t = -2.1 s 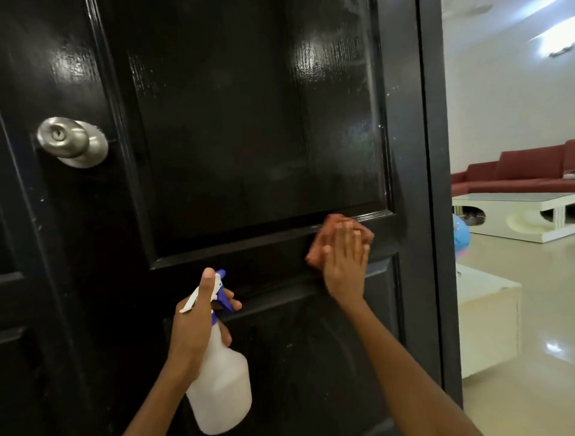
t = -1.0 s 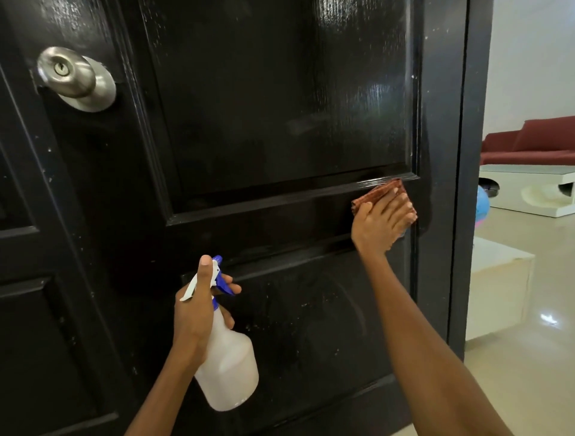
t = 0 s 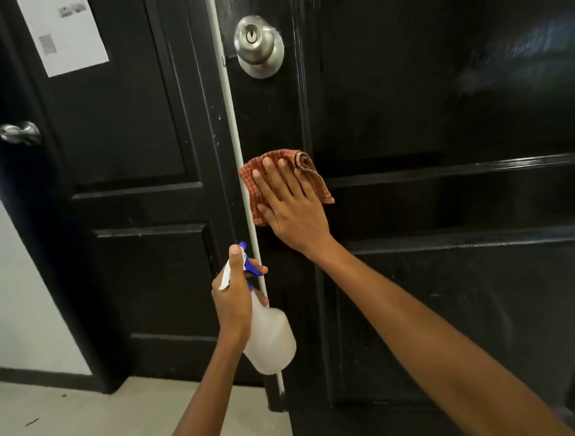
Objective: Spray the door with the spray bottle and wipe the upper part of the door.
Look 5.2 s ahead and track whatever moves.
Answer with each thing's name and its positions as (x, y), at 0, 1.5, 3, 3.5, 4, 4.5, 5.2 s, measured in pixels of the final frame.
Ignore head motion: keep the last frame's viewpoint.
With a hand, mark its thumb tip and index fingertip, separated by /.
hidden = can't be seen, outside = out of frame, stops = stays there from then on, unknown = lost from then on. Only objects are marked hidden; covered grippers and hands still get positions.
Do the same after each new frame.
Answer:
white spray bottle with blue nozzle: (265, 327) (299, 337) (336, 359) (344, 345) (336, 332) (325, 345) (398, 336)
red checkered cloth: (283, 183) (391, 264) (391, 259) (457, 262) (430, 272) (347, 260) (566, 250)
left hand: (235, 251)/(259, 267) (296, 255)/(307, 278) (320, 279)/(338, 295) (328, 261)/(346, 288) (325, 247)/(343, 276) (295, 272)/(317, 286) (388, 256)/(405, 278)
right hand: (265, 204)/(264, 171) (367, 274)/(388, 245) (366, 272)/(379, 241) (424, 267)/(457, 245) (401, 277)/(429, 252) (332, 274)/(333, 245) (545, 239)/outside

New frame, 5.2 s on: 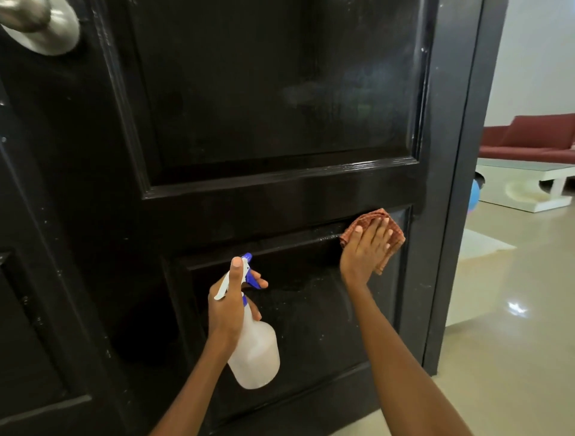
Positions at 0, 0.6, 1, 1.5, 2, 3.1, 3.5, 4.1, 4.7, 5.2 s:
white spray bottle with blue nozzle: (252, 342) (304, 326) (305, 346) (317, 330) (351, 308) (383, 284) (372, 305) (348, 334) (321, 361) (305, 370)
red checkered cloth: (374, 236) (399, 228) (385, 296) (394, 228) (427, 245) (428, 246) (430, 247) (399, 258) (391, 280) (374, 274)
left hand: (237, 263)/(258, 282) (298, 251)/(313, 271) (300, 272)/(315, 291) (316, 257)/(329, 275) (357, 234)/(365, 256) (392, 211)/(395, 239) (388, 231)/(389, 260) (347, 266)/(356, 283) (320, 287)/(328, 303) (297, 292)/(309, 306)
right hand: (361, 229)/(379, 221) (388, 233)/(402, 218) (387, 285)/(399, 292) (388, 219)/(405, 215) (431, 245)/(437, 242) (429, 241)/(435, 243) (429, 243)/(433, 246) (390, 259)/(405, 251) (394, 271)/(401, 272) (364, 271)/(385, 266)

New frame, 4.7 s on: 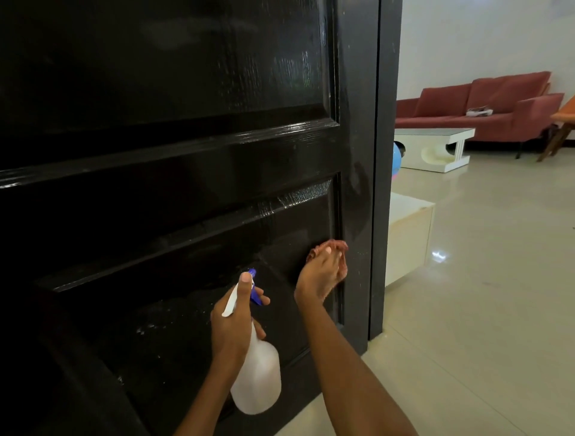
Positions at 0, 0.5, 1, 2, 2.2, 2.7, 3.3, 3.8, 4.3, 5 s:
white spray bottle with blue nozzle: (256, 364) (236, 381) (215, 410) (198, 427) outside outside outside outside outside outside
red checkered cloth: (328, 254) (310, 251) (302, 292) (282, 307) (259, 309) (234, 316) (229, 281) (248, 291) (206, 362) (188, 369)
left hand: (245, 279)/(260, 293) (216, 291)/(236, 303) (193, 318)/(215, 327) (182, 331)/(205, 350) (156, 343)/(183, 362) (110, 383)/(144, 394) (90, 411)/(127, 403) outside outside outside
right hand: (330, 244)/(338, 243) (299, 250)/(320, 240) (284, 275)/(304, 269) (263, 307)/(291, 295) (238, 316)/(266, 297) (211, 326)/(238, 298) (205, 294)/(226, 261) (220, 291)/(245, 277) (182, 385)/(197, 346) (176, 388)/(184, 350)

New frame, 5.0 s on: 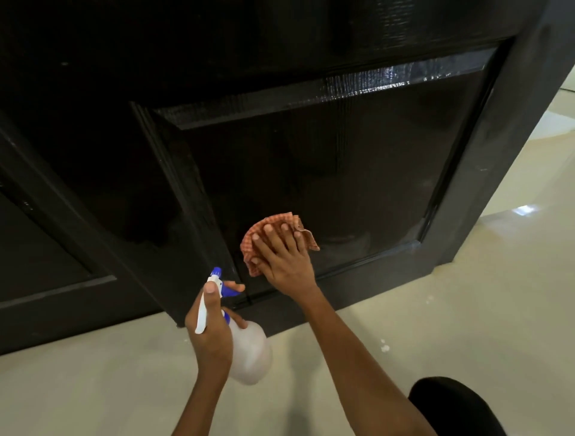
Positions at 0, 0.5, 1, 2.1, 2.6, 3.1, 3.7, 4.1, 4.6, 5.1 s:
white spray bottle with blue nozzle: (246, 343) (268, 355) (253, 358) (228, 368) (234, 367) (221, 376) (193, 352) (165, 345) (160, 329) (150, 316)
red checkered cloth: (277, 241) (358, 251) (331, 238) (267, 295) (328, 268) (288, 281) (248, 226) (252, 206) (254, 214) (206, 145)
left hand: (209, 281)/(233, 284) (245, 298)/(262, 303) (226, 297)/(244, 305) (199, 303)/(222, 306) (205, 301)/(228, 303) (190, 308)/(215, 314) (154, 287)/(180, 286) (130, 256)/(165, 273) (102, 241)/(147, 250) (76, 230)/(127, 235)
right hand: (264, 254)/(275, 223) (352, 246)/(370, 247) (324, 240)/(346, 228) (259, 316)/(256, 289) (309, 266)/(317, 265) (271, 282)/(275, 280) (223, 251)/(222, 215) (225, 232)/(226, 194) (229, 241)/(231, 202) (171, 172)/(174, 123)

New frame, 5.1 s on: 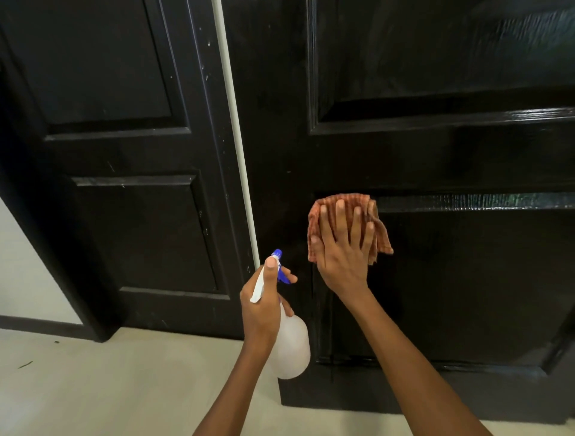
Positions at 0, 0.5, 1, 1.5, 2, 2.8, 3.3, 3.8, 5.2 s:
white spray bottle with blue nozzle: (289, 335) (285, 375) (288, 394) (283, 404) (281, 412) (275, 424) (260, 414) (259, 392) (262, 349)
red checkered cloth: (347, 226) (337, 304) (340, 335) (333, 322) (335, 369) (303, 365) (300, 268) (287, 284) (278, 263)
left hand: (269, 264)/(286, 274) (269, 308)/(285, 318) (274, 327)/(287, 337) (268, 339)/(283, 350) (273, 346)/(286, 358) (263, 350)/(272, 362) (245, 340)/(259, 350) (240, 322)/(255, 330) (241, 287)/(251, 290)
right hand: (317, 238)/(330, 208) (312, 325)/(322, 295) (322, 354)/(321, 321) (310, 337)/(323, 308) (319, 375)/(325, 350) (311, 387)/(286, 371) (286, 293)/(279, 267) (284, 305)/(262, 287) (278, 292)/(258, 265)

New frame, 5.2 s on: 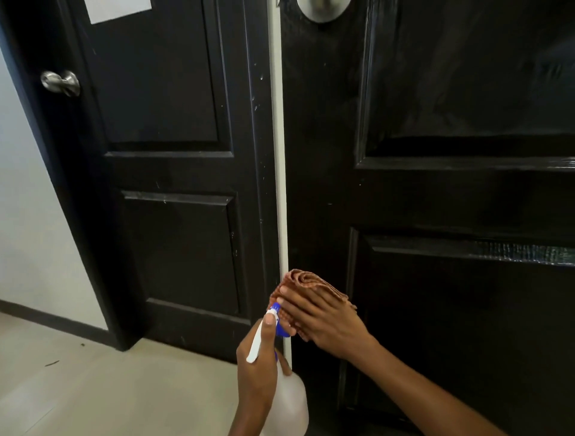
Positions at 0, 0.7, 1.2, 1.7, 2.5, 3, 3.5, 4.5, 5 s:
white spray bottle with blue nozzle: (286, 392) (293, 387) (300, 369) (284, 395) outside outside outside outside outside
red checkered cloth: (307, 295) (376, 263) (385, 186) (317, 289) (320, 383) outside outside outside outside
left hand: (269, 320)/(278, 323) (277, 305)/(297, 313) (281, 280)/(303, 290) (264, 312)/(281, 319) (279, 432)/outside outside outside outside outside
right hand: (305, 327)/(286, 295) (361, 278)/(368, 246) (357, 198)/(371, 163) (317, 314)/(301, 282) (324, 408)/(306, 379) outside outside outside outside/(396, 435)

